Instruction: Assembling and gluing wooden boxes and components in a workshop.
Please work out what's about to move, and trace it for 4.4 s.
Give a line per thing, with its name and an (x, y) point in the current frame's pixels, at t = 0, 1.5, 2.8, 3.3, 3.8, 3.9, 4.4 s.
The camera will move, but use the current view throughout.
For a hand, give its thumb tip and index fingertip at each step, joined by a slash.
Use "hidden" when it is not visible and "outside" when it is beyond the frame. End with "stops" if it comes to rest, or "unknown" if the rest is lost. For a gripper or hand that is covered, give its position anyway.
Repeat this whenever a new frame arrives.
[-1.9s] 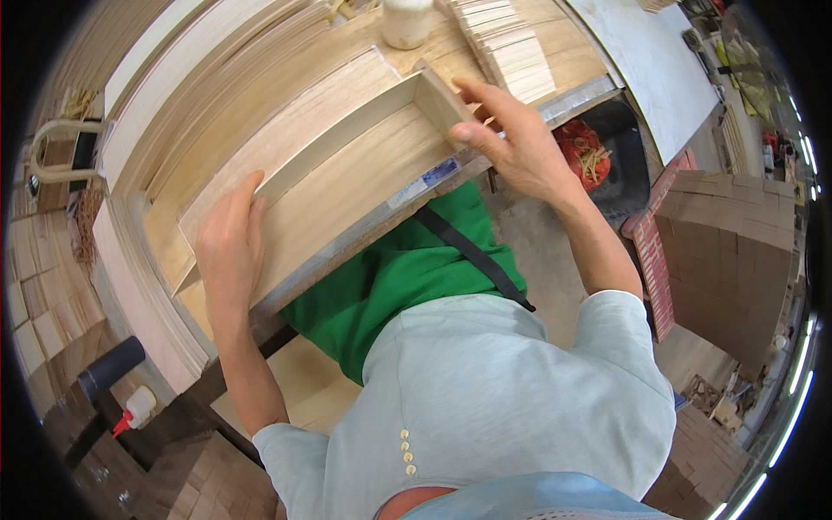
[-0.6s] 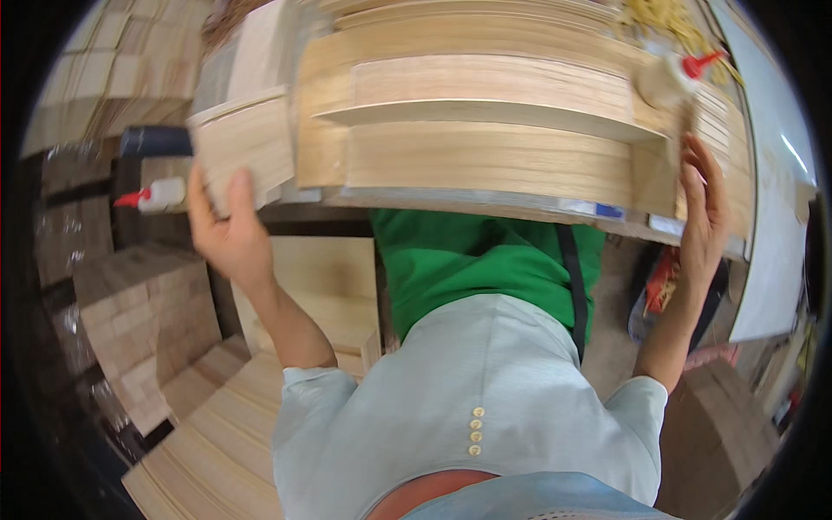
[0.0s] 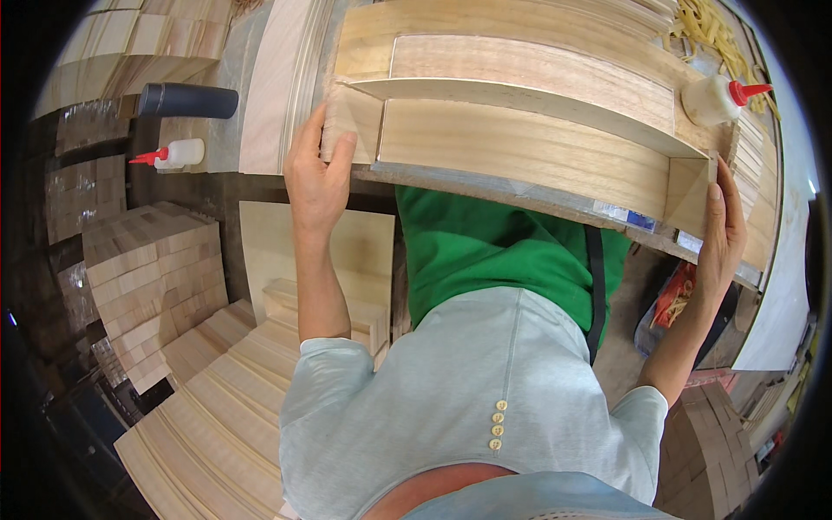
long wooden side panel: (539, 68) (552, 62) (606, 136) (586, 147) (600, 150) (594, 145) (519, 131)
left hand: (345, 134)/(324, 106) (477, 44)/(480, 18) (382, 190)/(441, 40) (420, 184)/(470, 91) (456, 175)/(509, 95) (452, 174)/(499, 93) (345, 188)/(359, 76)
right hand: (716, 186)/(717, 160) (743, 241)/(747, 214) (694, 224)/(719, 127) (691, 260)/(729, 153) (681, 252)/(710, 145) (677, 249)/(704, 143) (690, 261)/(710, 154)

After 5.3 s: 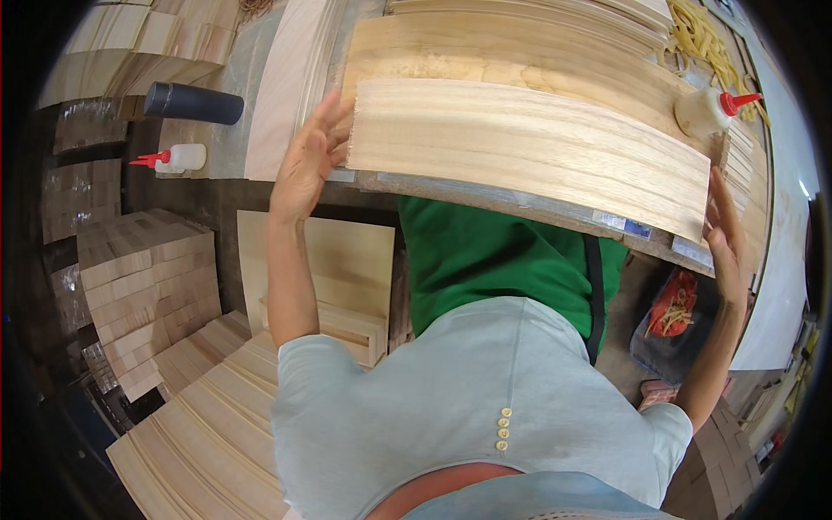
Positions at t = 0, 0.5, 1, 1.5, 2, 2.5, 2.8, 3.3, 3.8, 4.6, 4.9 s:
long wooden box frame: (526, 153) (523, 165) (537, 176) (551, 129) (553, 141) (551, 126) stops
long wooden side panel: (533, 143) (568, 156) (607, 194) hidden hidden hidden hidden hidden hidden hidden hidden
yellow rubber band: hidden hidden hidden hidden hidden (727, 93) (740, 83) hidden (700, 247) (528, 162) (544, 110)
left hand: (341, 135)/(347, 92) (326, 132)/(350, 126) (333, 154)/(355, 142) (394, 158)/(361, 66) (344, 119)/(349, 77) (301, 126)/(319, 94) (286, 150)/(298, 121) (431, 168)/(431, 110) (685, 255)/(683, 241) (350, 124)/(349, 80) (373, 95)/(374, 53)
right hand: (708, 237)/(709, 177) (702, 203)/(688, 190) (701, 215)/(684, 197) (676, 226)/(704, 138) (677, 229)/(702, 148) (728, 97)/(727, 92) (741, 82)/(743, 83) unknown

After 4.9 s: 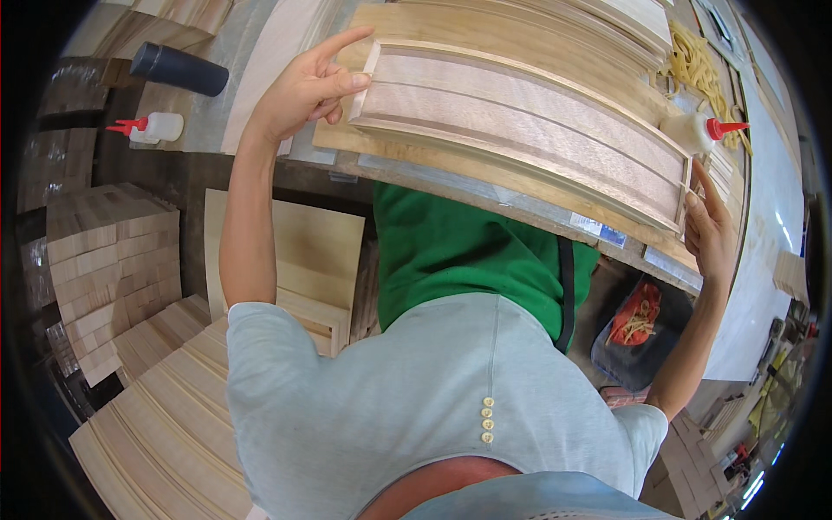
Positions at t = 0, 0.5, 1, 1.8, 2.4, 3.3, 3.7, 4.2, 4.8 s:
long wooden side panel: hidden hidden hidden (570, 49) (525, 176) stops
yellow rubber band: (533, 110) (542, 74) (550, 84) hidden hidden hidden hidden hidden hidden
yellow rubber band: hidden hidden hidden hidden hidden (731, 91) (722, 140) (590, 177) (532, 107)
left hand: (365, 77)/(371, 36) (366, 45)/(381, 40) (352, 44)/(366, 45) (253, 87)/(296, 65) (315, 94)/(333, 75) (261, 109)/(267, 85) (615, 75)/outside (403, 123)/(413, 75) (377, 80)/(371, 38)
right hand: (690, 192)/(692, 163) (694, 159)/(682, 151) (684, 158)/(672, 148) (717, 209)/(693, 179) (689, 208)/(681, 190) (731, 54)/(734, 61) (765, 95)/(759, 96) (684, 231)/(689, 201) (684, 177)/(685, 148)

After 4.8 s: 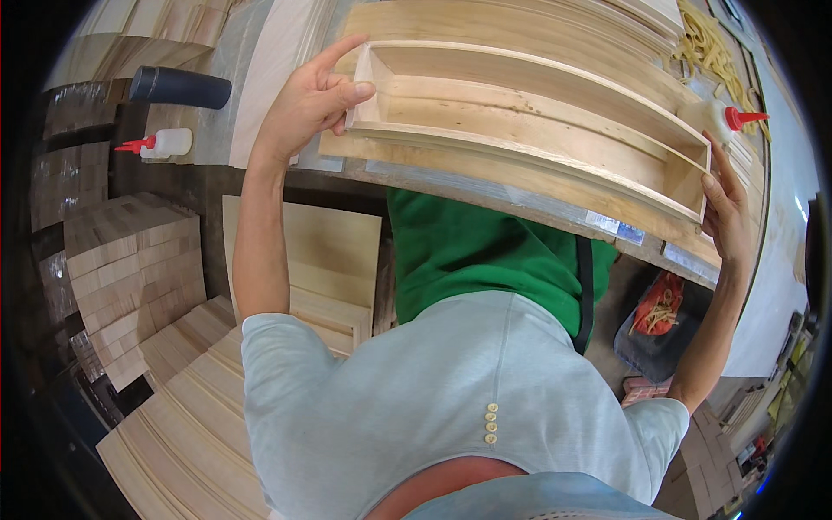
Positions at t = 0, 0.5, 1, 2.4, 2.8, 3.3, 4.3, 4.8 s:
long wooden box frame: (533, 123) (530, 122) (534, 120) (538, 127) (538, 127) (540, 134) (543, 142) (549, 123)
small square wooden end piece: (370, 88) (368, 90) (372, 89) (401, 94) (378, 92) (394, 91) (360, 104) (391, 83)
long wooden side panel: (520, 159) (521, 162) (526, 161) (518, 161) (526, 168) (530, 179) (539, 186) (534, 161)
yellow rubber band: (539, 101) (543, 63) (543, 60) hidden hidden hidden hidden hidden
left hand: (374, 85)/(366, 40) (360, 47)/(372, 40) (359, 34)/(376, 49) (681, 227)/(674, 202) (384, 142)/(415, 27) (394, 141)/(427, 32) (406, 130)/(369, 31) (364, 113)/(368, 100)
right hand: (703, 170)/(705, 138) (713, 150)/(699, 139) (711, 146)/(695, 137) (696, 144)/(682, 133) (660, 209)/(686, 120) (672, 219)/(683, 121) (713, 179)/(728, 124) (683, 132)/(675, 106)

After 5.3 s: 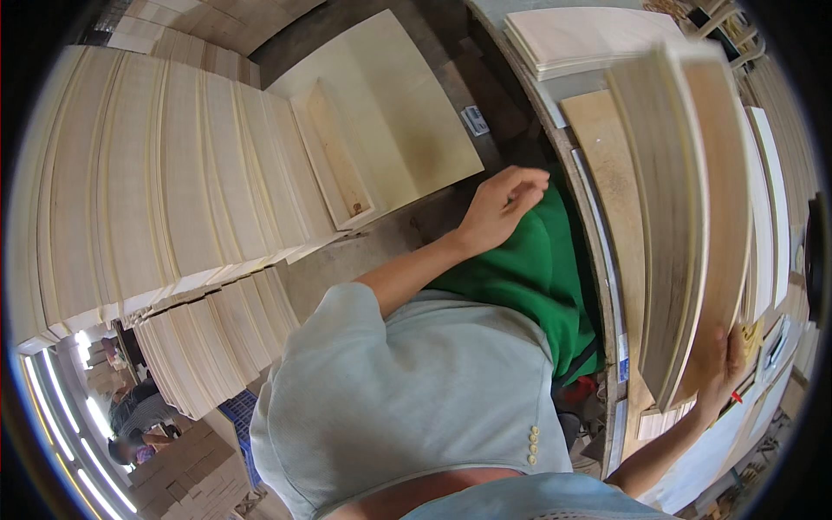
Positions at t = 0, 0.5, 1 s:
long wooden box frame: (682, 221) (392, 106) (318, 142)
small square wooden end piece: (503, 58) (341, 21) (289, 72)
long wooden side panel: (663, 227) (363, 117) (292, 159)
left hand: (536, 192)/(541, 178) (397, 116)/(355, 102) (346, 140)/(337, 147)
right hand: (716, 328)/(722, 312) (449, 146)/(452, 124) (429, 201)/(429, 180)

